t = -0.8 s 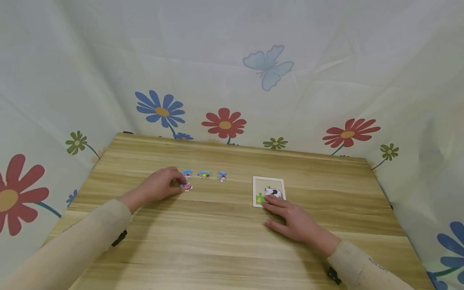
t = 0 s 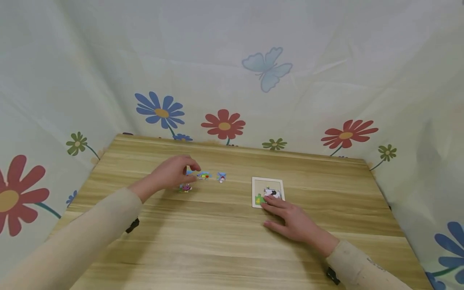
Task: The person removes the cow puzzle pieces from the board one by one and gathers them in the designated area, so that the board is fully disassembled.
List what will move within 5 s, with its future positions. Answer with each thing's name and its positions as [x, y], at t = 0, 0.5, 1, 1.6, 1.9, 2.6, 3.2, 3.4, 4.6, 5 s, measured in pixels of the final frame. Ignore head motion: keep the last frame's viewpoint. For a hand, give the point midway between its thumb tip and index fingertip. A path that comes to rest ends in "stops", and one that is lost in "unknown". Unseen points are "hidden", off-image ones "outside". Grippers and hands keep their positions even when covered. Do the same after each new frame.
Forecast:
mostly white cow body puzzle piece: [268, 192] [268, 192] [268, 192] [268, 192] [268, 193] [269, 194] [269, 194] [269, 193] [220, 182] [204, 187]
left hand: [194, 175] [228, 177] [253, 184] [259, 187] [260, 187] [263, 186] [263, 185] [262, 185] [218, 174] [203, 180]

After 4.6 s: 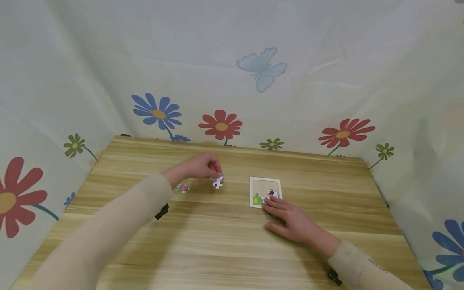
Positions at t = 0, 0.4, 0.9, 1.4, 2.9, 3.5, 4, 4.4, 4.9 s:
mostly white cow body puzzle piece: [218, 183] [202, 188] stops
left hand: [215, 175] [200, 180] [198, 181] [195, 181] [195, 183] [217, 174] [238, 182] [249, 185] [263, 185]

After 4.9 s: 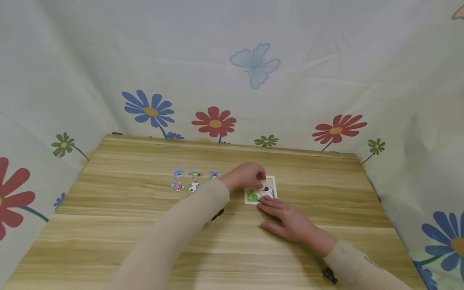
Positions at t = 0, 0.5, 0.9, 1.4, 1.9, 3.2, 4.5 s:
black-spotted cow rump puzzle piece: [268, 190] [268, 190] [268, 190] [269, 190] [263, 180] [213, 188] [212, 187]
left hand: [257, 182] [260, 185] [260, 187] [262, 185] [258, 176] [209, 182] [207, 185]

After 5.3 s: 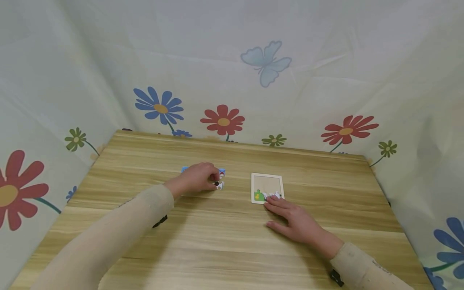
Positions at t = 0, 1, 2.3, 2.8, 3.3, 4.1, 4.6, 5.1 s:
green and yellow puzzle piece: [259, 196] [259, 196] [260, 197] [260, 196] [260, 196] [253, 193] [223, 190] [197, 195]
left hand: [213, 185] [221, 182] [254, 192] [253, 192] [254, 190] [248, 185] [220, 184] [195, 188]

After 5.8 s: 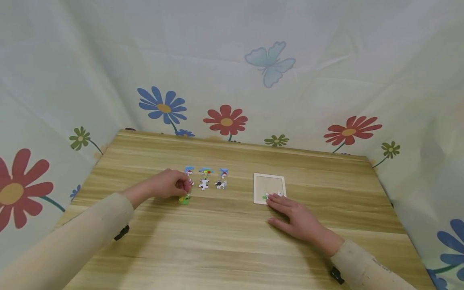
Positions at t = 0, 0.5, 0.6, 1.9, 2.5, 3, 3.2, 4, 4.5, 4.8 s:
left hand: [184, 191] [182, 190] [182, 190] [180, 196] [180, 191] [200, 188] [215, 188] [256, 191] [263, 194] [263, 195]

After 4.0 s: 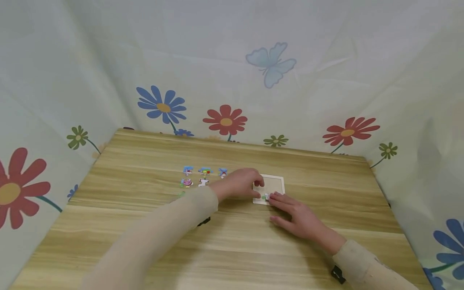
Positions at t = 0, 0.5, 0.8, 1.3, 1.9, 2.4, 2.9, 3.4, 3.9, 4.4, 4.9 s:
green and white cow legs puzzle piece: [268, 197] [270, 198] [270, 198] [270, 198] [271, 198] [271, 199] [271, 199] [271, 198] [240, 191] [209, 196] [204, 200]
left hand: [256, 191] [262, 194] [262, 195] [261, 195] [262, 195] [262, 196] [262, 195] [262, 192] [233, 186] [204, 191] [197, 194]

